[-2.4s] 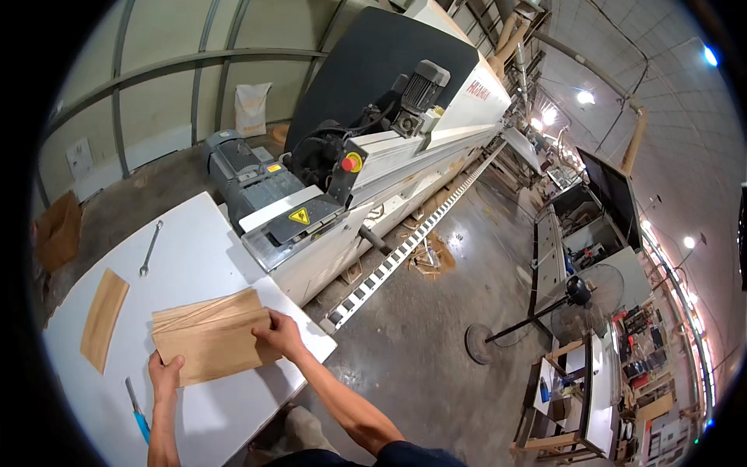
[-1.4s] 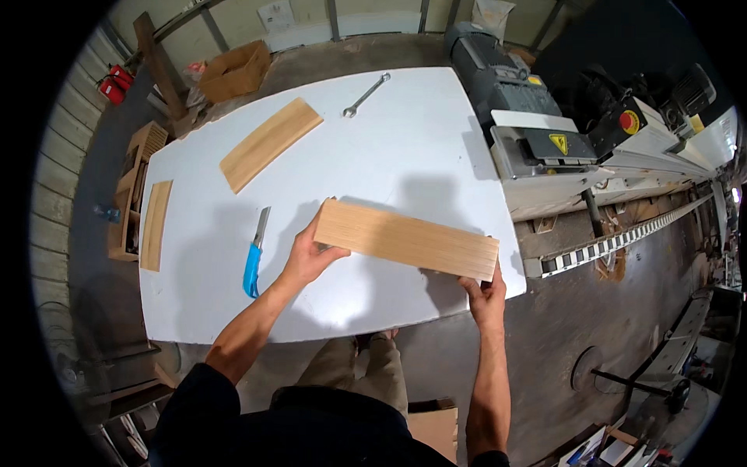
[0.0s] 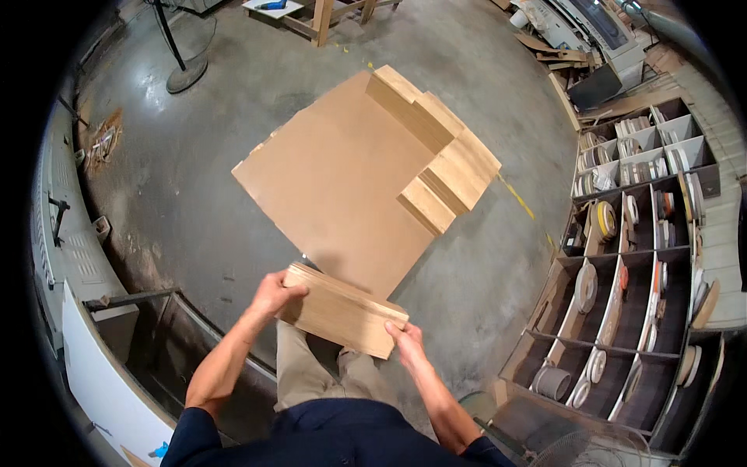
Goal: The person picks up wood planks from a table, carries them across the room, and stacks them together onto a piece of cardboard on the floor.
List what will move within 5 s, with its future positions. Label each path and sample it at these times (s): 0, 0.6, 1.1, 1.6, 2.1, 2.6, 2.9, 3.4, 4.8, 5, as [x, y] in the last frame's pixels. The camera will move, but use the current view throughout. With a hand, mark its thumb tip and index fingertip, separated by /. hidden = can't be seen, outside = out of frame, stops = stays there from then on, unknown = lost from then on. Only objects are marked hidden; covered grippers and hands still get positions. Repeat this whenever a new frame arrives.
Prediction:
stack of wood planks: [344, 311] [414, 236] [427, 212] [427, 212] [427, 213] hidden hidden hidden hidden hidden
left hand: [307, 291]/[303, 282] [400, 212]/[394, 209] [418, 191]/[412, 191] [420, 192]/[410, 192] [421, 191]/[406, 177] [336, 325]/[326, 330] [198, 455]/[197, 460] outside outside outside
right hand: [386, 324]/[386, 320] [440, 253]/[438, 256] [448, 226]/[447, 228] [450, 224]/[449, 227] [452, 225]/[450, 228] [393, 256]/[389, 253] [324, 294]/[324, 281] [318, 305]/[324, 288] outside outside

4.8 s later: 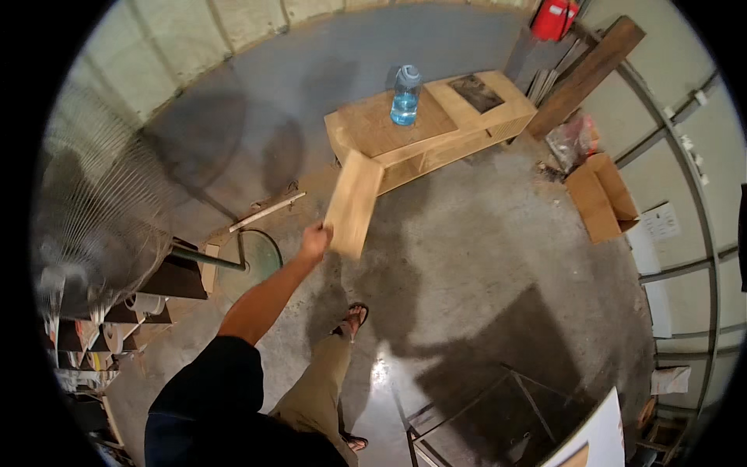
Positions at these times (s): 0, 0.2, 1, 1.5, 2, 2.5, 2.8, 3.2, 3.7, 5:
wood plank: [354, 203] [342, 146] [377, 155] [377, 155] [377, 155] [377, 155] [377, 155] [377, 155] hidden hidden
left hand: [330, 226]/[333, 227] [316, 178]/[312, 175] outside outside outside outside outside outside outside outside

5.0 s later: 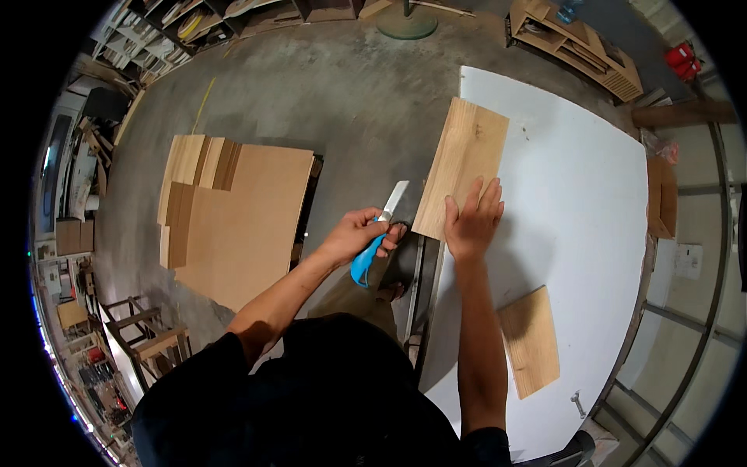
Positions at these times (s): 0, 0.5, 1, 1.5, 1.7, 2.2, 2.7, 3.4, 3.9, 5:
wood plank: [465, 169] [460, 168] [460, 168] [461, 167] [459, 167] [462, 166] [463, 163] [465, 154] [461, 158] [490, 171]
blue utility knife: [377, 236] [385, 251] [384, 252] [385, 247] [389, 232] [402, 194] [421, 142] [429, 103] [407, 122] [413, 186]
left hand: [387, 225]/[394, 224] [399, 250]/[409, 227] [400, 251]/[407, 229] [402, 242]/[410, 221] [406, 230]/[412, 210] [417, 191]/[424, 174] [434, 142]/[442, 129] [437, 110]/[447, 91] [424, 137]/[452, 128] [434, 197]/[435, 192]
right hand: [448, 200]/[481, 180] [448, 198]/[480, 177] [448, 198]/[481, 177] [448, 200]/[481, 178] [448, 200]/[481, 178] [448, 201]/[482, 179] [448, 203]/[481, 180] [449, 207]/[481, 182] [452, 205]/[478, 185] [508, 186]/[513, 176]

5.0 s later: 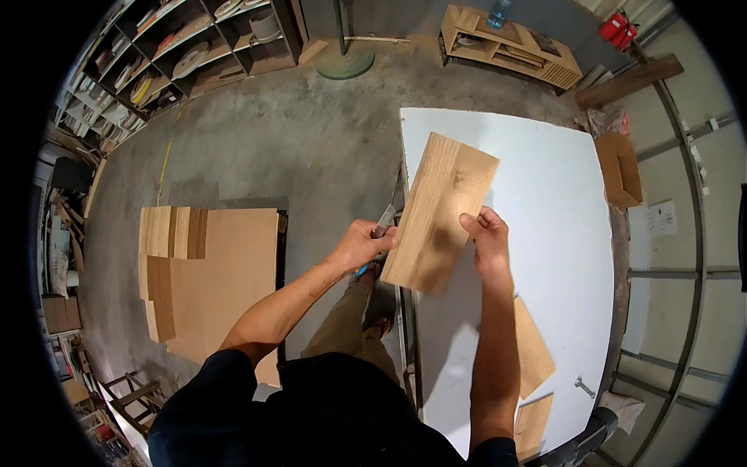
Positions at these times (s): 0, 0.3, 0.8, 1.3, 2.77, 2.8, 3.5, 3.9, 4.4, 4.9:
wood plank: [441, 211] [418, 230] [430, 234] [428, 227] stops
blue utility knife: [375, 239] [366, 254] [375, 253] [351, 358] [377, 321] [377, 322] [378, 307] [378, 303] [379, 274] [381, 229]
left hand: [396, 242]/[397, 236] [383, 205]/[393, 213] [406, 239]/[402, 237] [361, 343]/[364, 335] [390, 318]/[391, 295] [391, 318]/[391, 294] [389, 306]/[389, 283] [390, 300]/[390, 277] [392, 269]/[394, 245] [395, 223]/[394, 203]
right hand: [462, 217]/[465, 205] [466, 246]/[462, 229] [445, 264]/[458, 241] [429, 255]/[449, 231] stops

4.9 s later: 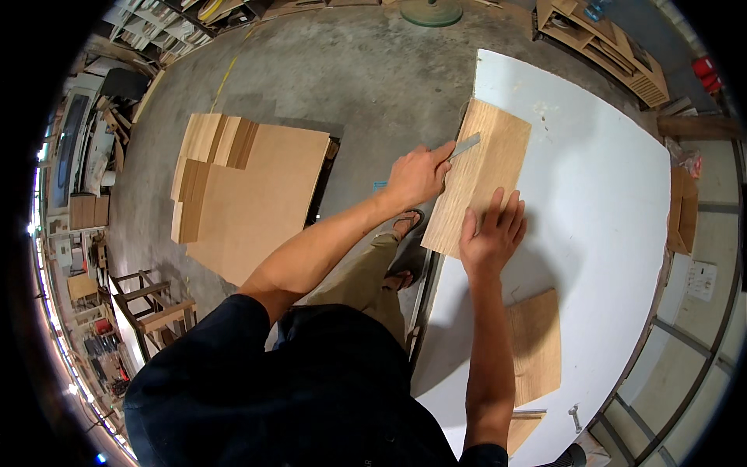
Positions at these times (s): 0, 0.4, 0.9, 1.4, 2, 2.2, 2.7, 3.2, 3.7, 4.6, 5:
wood plank: [480, 179] [480, 181] [480, 181] [479, 184] [485, 171] [503, 238] [529, 342] [541, 353] [538, 353] hidden hidden
blue utility knife: [430, 163] [443, 126] [453, 103] [394, 225] [501, 80] [537, 106] stops
wood plank: [535, 347] [535, 347] [535, 347] [535, 347] [535, 347] [535, 347] [563, 319] hidden hidden hidden hidden
wood plank: hidden hidden hidden hidden outside outside outside outside outside [533, 377] [541, 455]
wood plank: hidden hidden hidden hidden hidden hidden outside outside outside [507, 454] [482, 456]
left hand: [447, 165]/[451, 144] [460, 134]/[463, 117] [459, 112]/[471, 100] [408, 261]/[432, 264] [514, 91]/[535, 92] [540, 148]/[560, 134] [487, 298]/[525, 297] [496, 329]/[525, 331] [498, 421]/[507, 409] [518, 296]/[542, 277] [467, 423]/[504, 425]

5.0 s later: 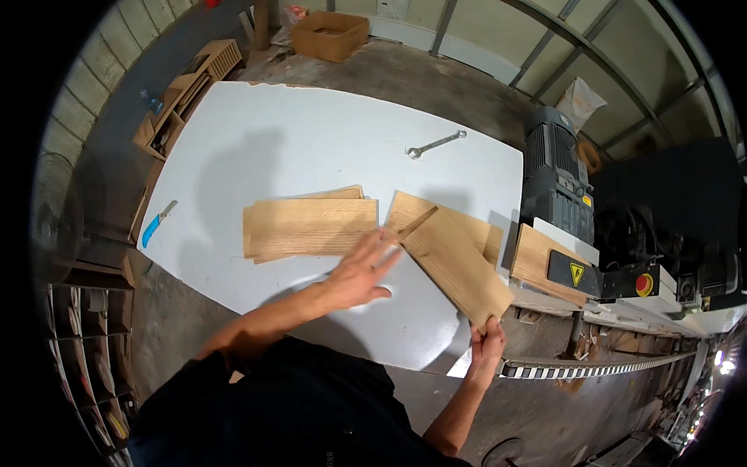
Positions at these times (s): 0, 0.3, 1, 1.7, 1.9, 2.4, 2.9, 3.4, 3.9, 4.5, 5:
wood plank: [455, 226] [455, 226] [441, 233] [325, 228] [333, 231] [348, 231] [327, 226] hidden hidden hidden hidden
wood plank: [456, 265] [405, 264] [294, 221] hidden hidden hidden hidden hidden hidden hidden hidden
wood plank: [544, 264] [544, 264] [544, 264] [544, 264] [544, 264] [555, 271] [430, 262] [345, 244] [334, 231] [351, 246] [352, 244]
left hand: [390, 290]/[395, 247] [372, 288]/[397, 270] [281, 250]/[248, 220] [308, 243]/[298, 206] [313, 245]/[300, 208] [338, 247]/[330, 215] [373, 256]/[380, 246] [299, 231]/[307, 219] [301, 227]/[294, 223] [313, 251]/[293, 211] [309, 253]/[294, 208]
right hand: [493, 317]/[489, 315] [464, 307]/[453, 302] [444, 270]/[461, 218] [296, 255]/[311, 208] [348, 244]/[375, 211] [531, 268]/[516, 263] [405, 279]/[402, 278] [429, 245]/[431, 242] [392, 224]/[400, 230] [413, 280]/[438, 253] [409, 283]/[435, 256]

